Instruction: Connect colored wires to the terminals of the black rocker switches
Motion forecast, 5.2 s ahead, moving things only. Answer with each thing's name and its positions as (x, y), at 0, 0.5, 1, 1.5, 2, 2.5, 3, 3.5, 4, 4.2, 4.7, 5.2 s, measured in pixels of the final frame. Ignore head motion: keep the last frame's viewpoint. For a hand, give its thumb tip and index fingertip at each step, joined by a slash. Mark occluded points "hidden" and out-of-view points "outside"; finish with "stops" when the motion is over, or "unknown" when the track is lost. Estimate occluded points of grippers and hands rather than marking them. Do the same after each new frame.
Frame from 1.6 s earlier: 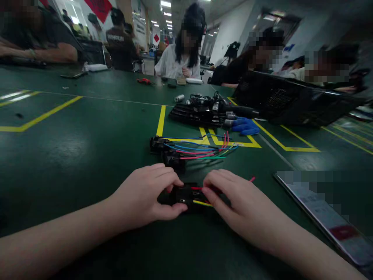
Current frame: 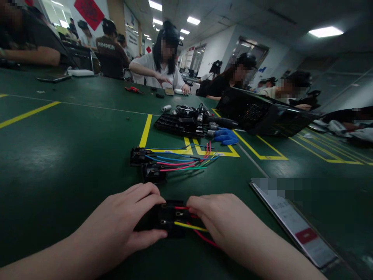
red wire with spade connector: (185, 208) (182, 203) (181, 207) (182, 202) (187, 203) (190, 206) (188, 203) (190, 202) (190, 206) (191, 202) (190, 206) (190, 202)
left hand: (157, 227)/(164, 208) (154, 225)/(162, 210) (155, 224)/(161, 206) (155, 225)/(162, 209) (161, 231)/(163, 211) (165, 235)/(163, 212) stops
right hand: (198, 212)/(195, 220) (196, 209)/(192, 214) (196, 213)/(192, 215) (193, 208)/(192, 211) (205, 205)/(196, 214) (203, 207)/(200, 218) (213, 203)/(194, 211) (207, 204)/(198, 214) (203, 203)/(200, 216) (205, 201)/(198, 213) (204, 205)/(202, 218) (213, 204)/(195, 211)

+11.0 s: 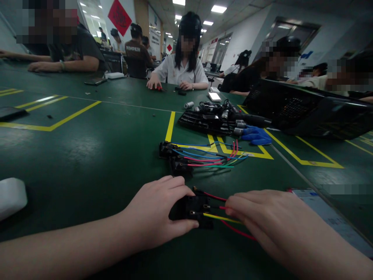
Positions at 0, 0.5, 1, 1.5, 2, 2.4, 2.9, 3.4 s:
right hand: (240, 210)/(235, 224) (227, 207)/(228, 223) (246, 212)/(234, 224) (229, 207)/(231, 225) (225, 207)/(225, 224) (223, 205)/(225, 224) (226, 206)/(225, 223) (219, 208)/(223, 227)

